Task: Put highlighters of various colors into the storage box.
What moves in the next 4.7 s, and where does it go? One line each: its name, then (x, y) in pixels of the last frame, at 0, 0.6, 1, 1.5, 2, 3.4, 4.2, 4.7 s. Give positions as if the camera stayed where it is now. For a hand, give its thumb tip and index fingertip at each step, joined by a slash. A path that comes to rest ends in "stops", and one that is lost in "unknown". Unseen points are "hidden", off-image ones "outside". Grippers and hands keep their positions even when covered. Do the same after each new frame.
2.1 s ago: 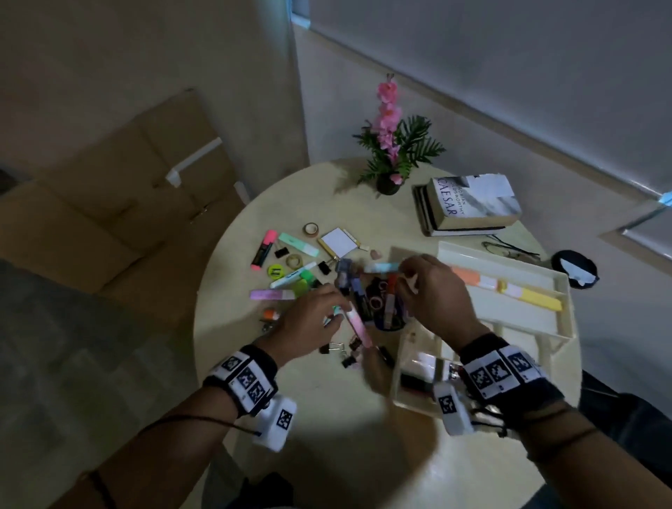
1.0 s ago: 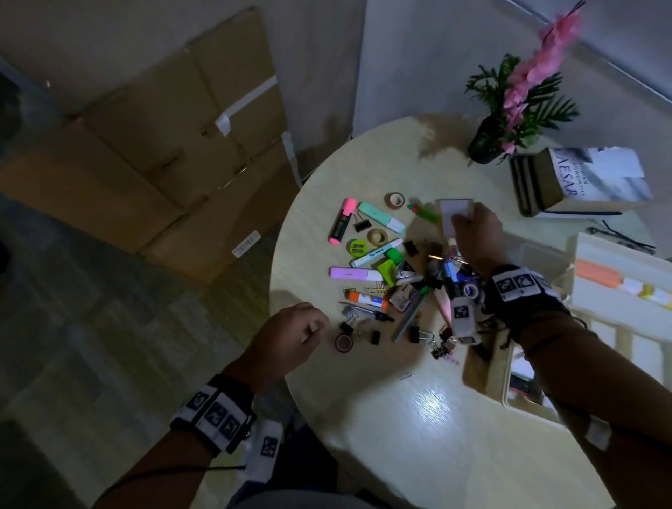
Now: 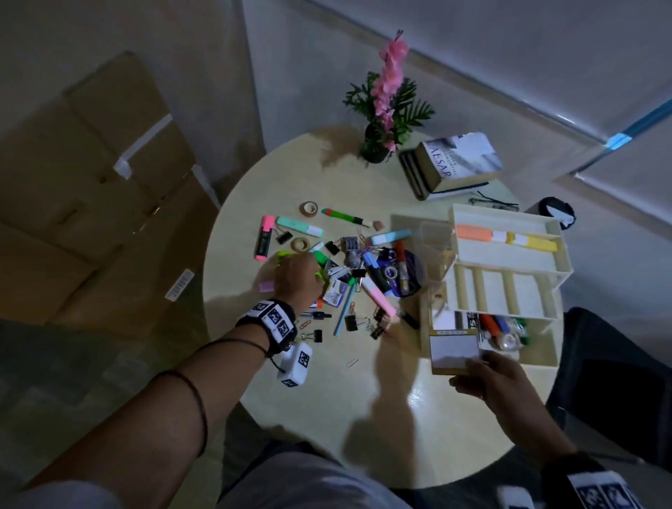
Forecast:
white notepad with yellow edge: (455, 353) (465, 325) (452, 320) (448, 322) (452, 324) hidden (446, 321) (446, 321)
lime green sticky notes: (318, 275) (319, 279) (375, 319) (442, 361) (442, 354) (437, 306) stops
small black stick-shaped item: (410, 320) (410, 320) (410, 320) (410, 320) (410, 320) (410, 320) (409, 360) (408, 389)
left hand: (316, 276)/(317, 270) (313, 281)/(318, 277) (378, 323)/(383, 318) (454, 368)/(456, 360) (458, 365)/(459, 355) (351, 353)/(358, 342) (293, 334)/(300, 330) (294, 310)/(302, 301)
right hand: (471, 360)/(460, 356) (471, 341)/(471, 335) (453, 332)/(452, 332) (459, 329)/(465, 334) (471, 330)/(467, 337) (443, 330)/(441, 342) (396, 321)/(394, 314) (407, 392)/(411, 388)

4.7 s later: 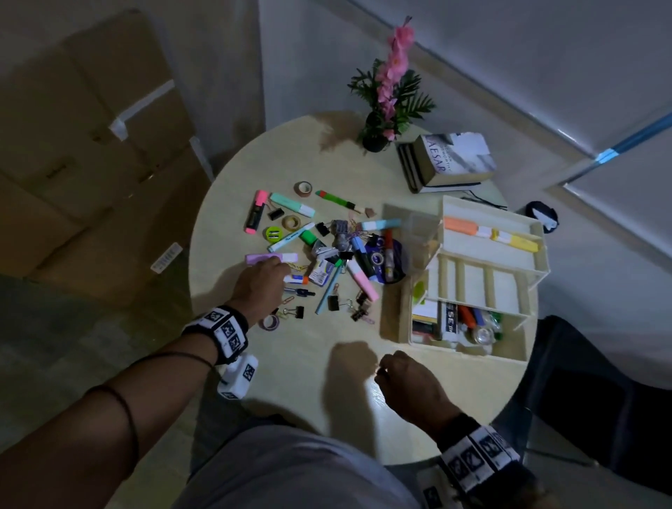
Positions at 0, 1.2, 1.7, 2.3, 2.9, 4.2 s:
small black stick-shaped item: (382, 369) (422, 340) stops
orange glue stick: (293, 279) (435, 328) (424, 329) hidden hidden (425, 327)
pastel purple highlighter: (271, 257) (271, 257) (271, 257) (275, 259) (279, 256) (465, 241)
pastel pink highlighter: (361, 279) (361, 279) (361, 279) (358, 274) (359, 280) (508, 250)
left hand: (279, 284)/(287, 277) (430, 330)/(433, 324) (411, 323)/(413, 324) (251, 270)/(266, 260) (262, 272)/(266, 264) (457, 246)/(464, 241)
right hand: (381, 372)/(385, 369) (468, 344)/(455, 343) (445, 332)/(436, 329) (363, 283)/(368, 289) (369, 290)/(366, 289) (533, 258)/(525, 259)

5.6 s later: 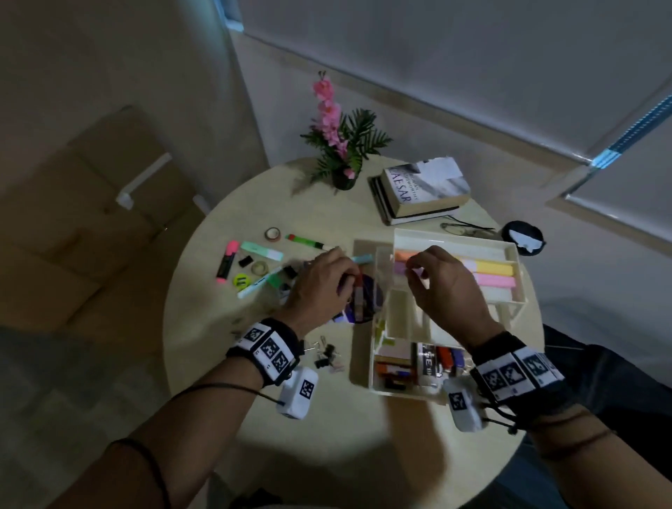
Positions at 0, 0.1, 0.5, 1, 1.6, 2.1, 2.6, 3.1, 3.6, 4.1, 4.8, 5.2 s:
pastel blue highlighter: (362, 259) (362, 259) (344, 265) (344, 265) (366, 294) (405, 287) (485, 288) (472, 289) (468, 289) (488, 292) stops
mint green highlighter: (261, 251) (261, 251) (261, 251) (261, 251) (283, 260) (309, 237) (423, 278) (450, 286) (441, 287) (422, 285) stops
left hand: (350, 279)/(353, 278) (313, 291)/(318, 289) (229, 336)/(236, 332) (237, 279)/(244, 272) (272, 263)/(277, 258) (304, 241)/(311, 229) (427, 287)/(431, 269) (449, 287)/(454, 274) (433, 280)/(440, 281) (383, 295)/(392, 287) (228, 308)/(234, 297) (248, 287)/(249, 282)
right hand: (413, 273)/(411, 270) (371, 275)/(369, 270) (341, 272)/(333, 254) (339, 267)/(331, 250) (355, 275)/(342, 276) (394, 285)/(387, 283) (497, 293)/(492, 287) (492, 292)/(483, 284) (485, 290)/(486, 284) (426, 293)/(423, 283) (311, 303)/(315, 309) (318, 279)/(325, 277)

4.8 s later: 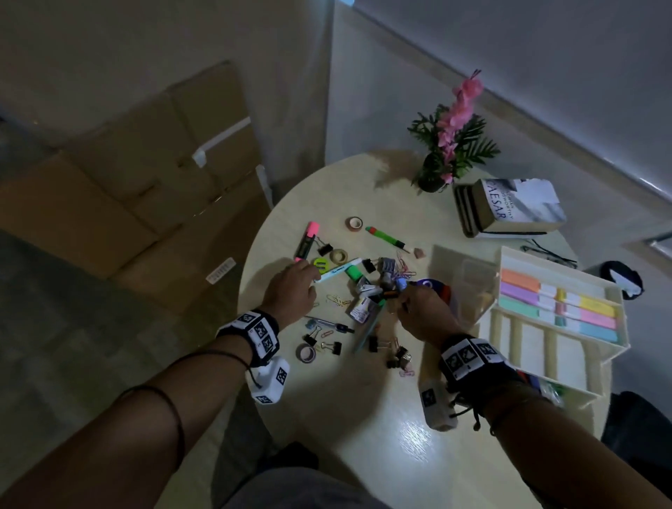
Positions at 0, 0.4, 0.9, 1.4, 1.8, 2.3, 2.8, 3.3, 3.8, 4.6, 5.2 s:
slim light blue and white marker: (338, 270) (343, 267) (334, 273) (326, 275) (378, 246) (524, 258) (537, 267) (537, 267) (527, 264) stops
green pen with red tip: (387, 238) (387, 238) (386, 238) (391, 243) (434, 218) (581, 274) (560, 282) (564, 285) (573, 285) stops
thin blue pencil: (369, 329) (369, 329) (369, 329) (369, 329) (369, 329) (369, 329) (369, 329) (369, 329) (369, 329) (366, 333) (369, 350)
left hand: (310, 291)/(318, 281) (330, 274)/(330, 268) (316, 290)/(320, 274) (305, 283)/(307, 275) (356, 255)/(358, 250) (500, 259)/(509, 254) (517, 258)/(527, 256) (527, 261)/(522, 260) (385, 278)/(389, 273) (308, 326)/(314, 325) (325, 322)/(332, 319)
right hand: (400, 303)/(400, 310) (406, 280)/(411, 279) (398, 249)/(398, 243) (397, 254)/(405, 259) (453, 235)/(447, 234) (613, 291)/(604, 284) (604, 294)/(594, 292) (609, 302)/(599, 299) (488, 315)/(481, 315) (386, 332)/(377, 317) (386, 339)/(374, 324)

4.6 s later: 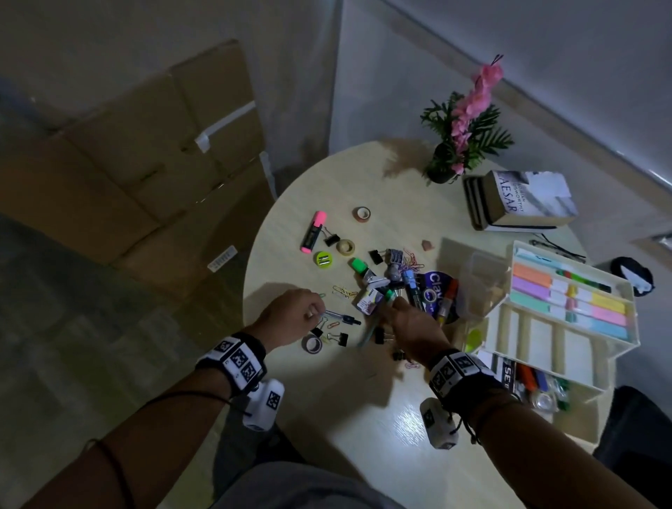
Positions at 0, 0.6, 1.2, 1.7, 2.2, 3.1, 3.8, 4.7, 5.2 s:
thin blue pencil: (373, 325) (375, 342) (360, 322) (421, 309) (559, 273) (555, 270) (563, 273) stops
black highlighter with neon pink cap: (313, 232) (313, 232) (315, 229) (316, 227) (389, 252) (465, 303) (560, 340) (567, 352) (569, 353)
left hand: (315, 317)/(320, 316) (332, 314)/(338, 311) (312, 247)/(310, 243) (317, 241)/(312, 235) (389, 266)/(389, 257) (465, 321)/(471, 313) (559, 359)/(570, 347) (488, 372)/(498, 360) (404, 363)/(409, 361)
right hand: (392, 324)/(383, 309) (392, 331)/(381, 315) (387, 333)/(379, 322) (456, 323)/(449, 315) (590, 286)/(582, 283) (579, 277)/(573, 274) (624, 323)/(618, 332) (575, 345)/(579, 361) (483, 355)/(477, 350)

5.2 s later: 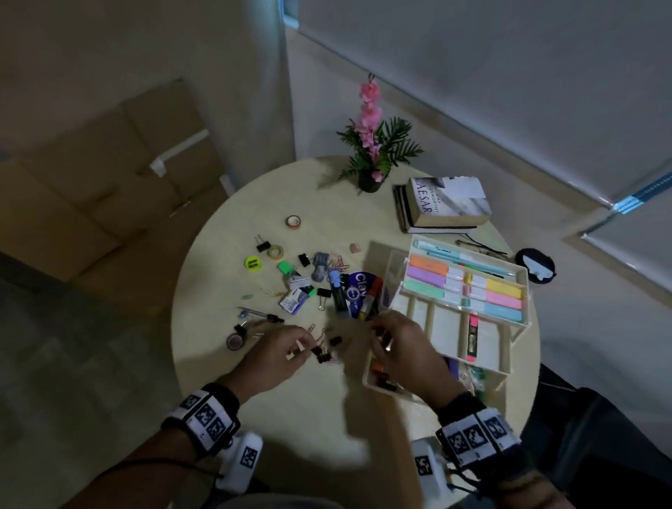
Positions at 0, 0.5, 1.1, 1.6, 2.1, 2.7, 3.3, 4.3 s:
marker with red cap: (370, 298) (371, 289) (340, 321) (354, 312) (476, 261) (479, 265) (485, 263) (475, 264)
metal drawing compass with black top: (260, 316) (260, 316) (267, 316) (275, 311) (321, 271) (429, 244) (458, 259) (435, 253)
left hand: (309, 352)/(313, 349) (244, 341)/(249, 339) (259, 316)/(265, 307) (265, 307)/(263, 311) (319, 272)/(320, 269) (406, 243)/(419, 241) (447, 253)/(453, 256) (252, 297)/(262, 295)
right hand: (374, 338)/(369, 334) (351, 317)/(362, 294) (335, 350)/(331, 344) (366, 338)/(361, 323) (502, 278)/(494, 268) (507, 274)/(496, 267) (514, 275)/(515, 273) (346, 302)/(346, 299)

